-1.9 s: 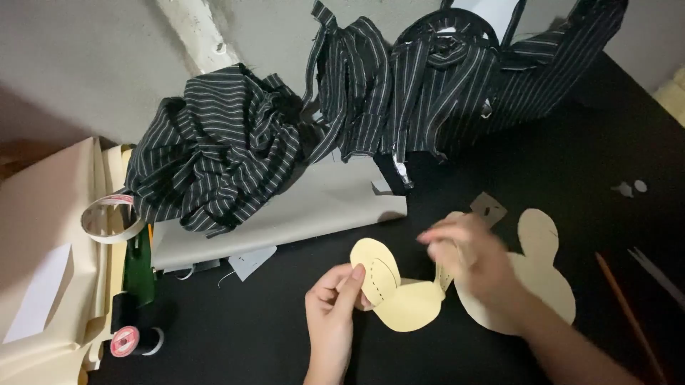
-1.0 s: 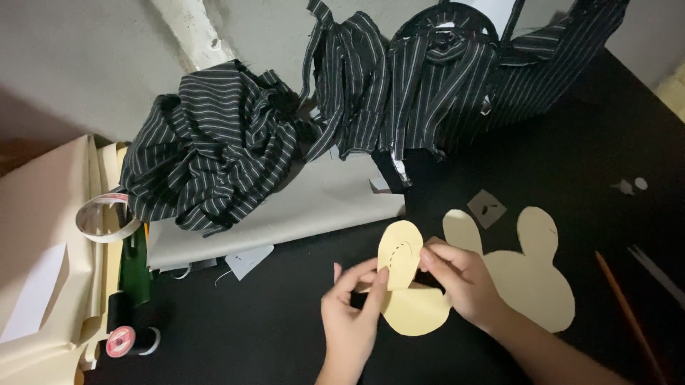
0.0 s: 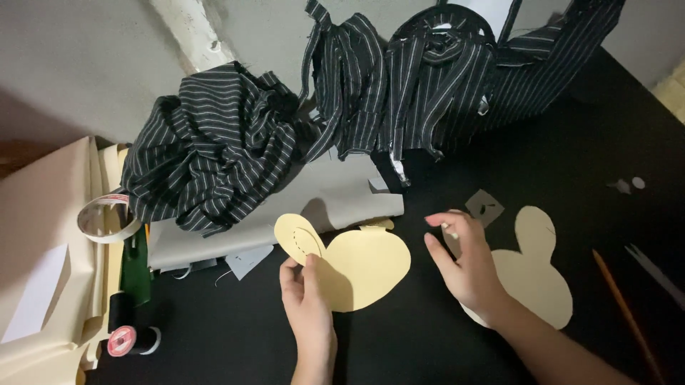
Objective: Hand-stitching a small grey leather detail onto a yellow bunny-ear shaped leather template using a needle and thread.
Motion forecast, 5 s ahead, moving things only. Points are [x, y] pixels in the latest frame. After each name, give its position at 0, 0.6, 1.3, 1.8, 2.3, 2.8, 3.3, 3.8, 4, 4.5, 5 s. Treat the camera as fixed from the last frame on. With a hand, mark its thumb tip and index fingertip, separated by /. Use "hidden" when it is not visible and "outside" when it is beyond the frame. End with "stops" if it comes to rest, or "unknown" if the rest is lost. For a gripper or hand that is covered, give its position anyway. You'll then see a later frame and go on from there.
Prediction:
yellow bunny-shaped leather piece with stitched ears: [362, 260] [378, 317] [391, 304] [406, 314] [406, 314] [409, 319] [413, 312] [406, 308] [404, 309] [412, 314] [411, 315]
sewing needle with black thread: hidden hidden hidden hidden [439, 225] [431, 240] [419, 259] [396, 272] [395, 276] [399, 277] [403, 279]
left hand: [308, 259]/[309, 256] [344, 275]/[350, 250] [373, 271]/[379, 267] [378, 276]/[383, 274] [371, 274]/[377, 271] [378, 275]/[385, 272] [384, 274]/[382, 268] [366, 265]/[376, 272] [370, 267]/[373, 263] [384, 277]/[381, 268] [390, 277]/[390, 270]
right hand: [428, 241]/[428, 223] [434, 243]/[406, 305] [453, 216]/[431, 193] [465, 207]/[443, 198] [461, 211]/[443, 206] [464, 218]/[463, 214] [422, 262]/[426, 271] [408, 279]/[415, 286] [403, 285]/[408, 290] [442, 258]/[427, 260] [413, 289]/[412, 291]

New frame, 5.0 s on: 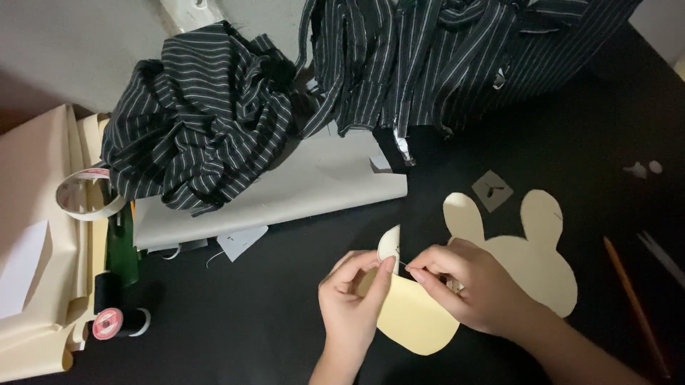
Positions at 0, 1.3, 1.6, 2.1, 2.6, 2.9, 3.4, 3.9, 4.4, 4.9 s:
yellow bunny-shaped leather piece with stitched ears: [414, 304] [403, 300] [400, 301] [406, 301] [408, 299] [407, 301] [407, 301] [410, 302] [406, 302] [405, 299]
left hand: [393, 263]/[392, 256] [399, 280]/[396, 269] [394, 283]/[393, 272] [393, 269]/[391, 263] [393, 268]/[388, 259] [396, 271]/[390, 264] [398, 270]/[391, 267] [395, 279]/[396, 273] [395, 287]/[401, 271] [394, 275]/[387, 262]

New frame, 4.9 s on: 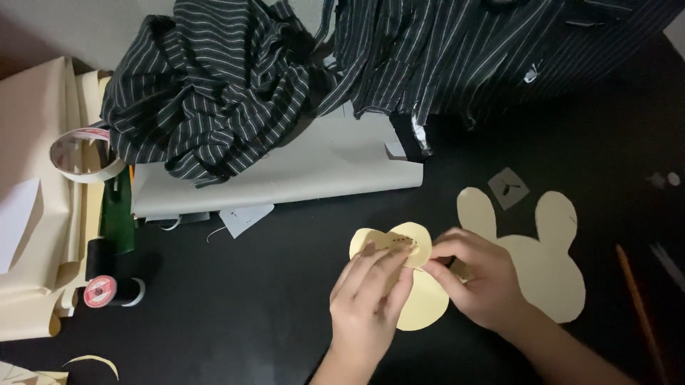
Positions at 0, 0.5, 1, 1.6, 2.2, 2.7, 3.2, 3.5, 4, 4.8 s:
yellow bunny-shaped leather piece with stitched ears: [422, 291] [422, 289] [432, 288] [421, 290] [426, 300] [427, 300] [424, 302] [425, 302] [424, 300] [401, 304]
small grey leather square with Y-shaped cutout: [508, 188] [508, 188] [508, 188] [508, 188] [508, 188] [493, 182] [415, 252] [431, 261] [442, 266] [427, 333]
sewing needle with black thread: [419, 261] [417, 259] hidden hidden hidden [410, 246] [416, 251] [419, 253] [425, 258] [421, 287]
left hand: [411, 265]/[407, 251] [409, 260]/[409, 248] [420, 265]/[423, 248] [401, 249]/[397, 249] [397, 249]/[401, 248] [395, 253]/[394, 265] [409, 256]/[404, 269] [416, 264]/[408, 274] [413, 259]/[405, 277] [395, 249]/[400, 259]
right hand: [423, 264]/[427, 256] [421, 262]/[420, 253] [436, 254]/[434, 254] [445, 238]/[436, 224] [483, 211]/[468, 197] [491, 197]/[496, 181] [414, 266]/[413, 242] [428, 254]/[427, 252] [433, 254]/[439, 256] [440, 303]/[426, 311]

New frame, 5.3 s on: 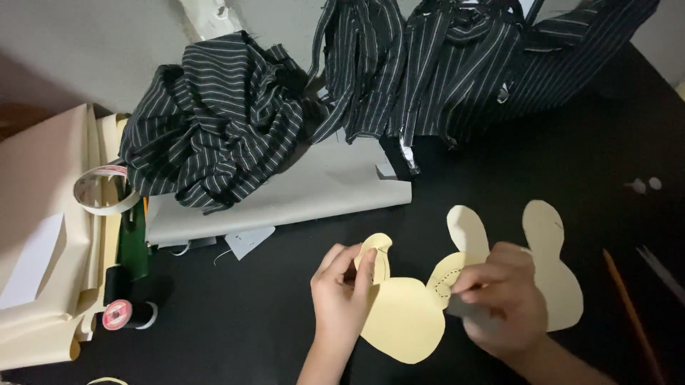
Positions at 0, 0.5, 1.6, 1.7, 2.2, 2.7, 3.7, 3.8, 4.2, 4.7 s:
small grey leather square with Y-shaped cutout: [464, 308] [474, 197] [454, 201] stops
left hand: [373, 254]/[374, 251] [375, 257]/[372, 283] [398, 267]/[402, 257] [401, 268]/[405, 258] [384, 257]/[388, 255] [392, 263]/[396, 259] [391, 270]/[404, 267] [394, 272]/[405, 267] [400, 265]/[405, 253] [396, 269]/[402, 257]
right hand: [467, 306]/[453, 295] [472, 209]/[475, 203] [469, 221]/[444, 211] [477, 206]/[461, 205] [416, 271]/[394, 272] [414, 279]/[400, 284] [412, 280]/[406, 300] [413, 280]/[407, 297] [410, 256]/[405, 255] [406, 263]/[406, 256]

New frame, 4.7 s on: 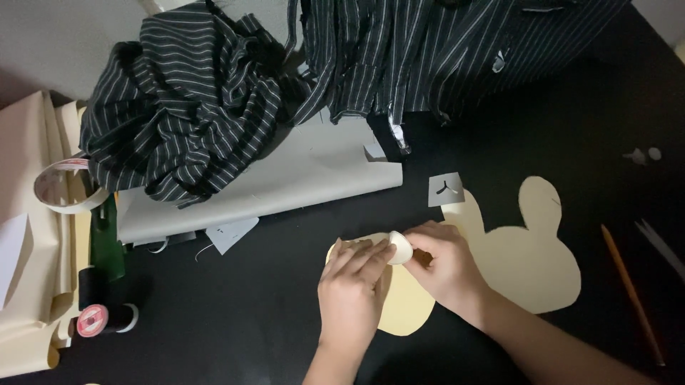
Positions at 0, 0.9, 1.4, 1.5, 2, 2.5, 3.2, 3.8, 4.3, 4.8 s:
yellow bunny-shaped leather piece with stitched ears: [404, 291] [410, 290] [408, 293] [408, 293] [410, 295] [414, 294] stops
small grey leather square with Y-shaped cutout: [445, 189] [443, 190] [404, 247] [400, 252] [407, 251] [423, 222] [404, 254] [409, 245] [409, 245] [418, 227]
left hand: [386, 261]/[392, 248] [376, 265]/[392, 260] [371, 263]/[392, 261] [371, 261]/[393, 259] [375, 261]/[389, 263] [385, 264]/[401, 267] [377, 261]/[393, 263] [383, 266]/[400, 266] [390, 267]/[399, 270] [380, 263]/[397, 263]
right hand: [396, 253]/[396, 246] [447, 203]/[452, 188] [421, 251]/[414, 248] [413, 258]/[412, 250] [407, 258]/[402, 256] [421, 229]/[408, 233] [407, 259]/[398, 243] [415, 251]/[422, 232] [418, 250]/[423, 235] [421, 237]/[419, 218]

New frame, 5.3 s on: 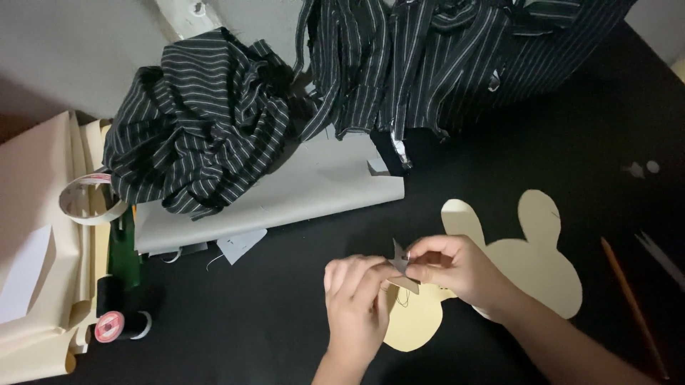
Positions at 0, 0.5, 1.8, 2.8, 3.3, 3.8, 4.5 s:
yellow bunny-shaped leather piece with stitched ears: [415, 308] [418, 308] [417, 310] [421, 311] [418, 307] [399, 299] [409, 310]
small grey leather square with Y-shaped cutout: [399, 258] [407, 250] [423, 247] [460, 202] [486, 188] [502, 187] [481, 190]
left hand: [386, 271]/[394, 272] [390, 277]/[405, 270] [387, 277]/[401, 275] [401, 283]/[414, 290] [398, 273]/[403, 281] [347, 252]/[362, 260] [390, 277]/[396, 277]
right hand: [407, 273]/[399, 266] [419, 263]/[414, 264] [413, 268]/[411, 263] [455, 226]/[449, 224] [475, 199]/[467, 197] [456, 214]/[510, 197] [417, 255]/[421, 282]

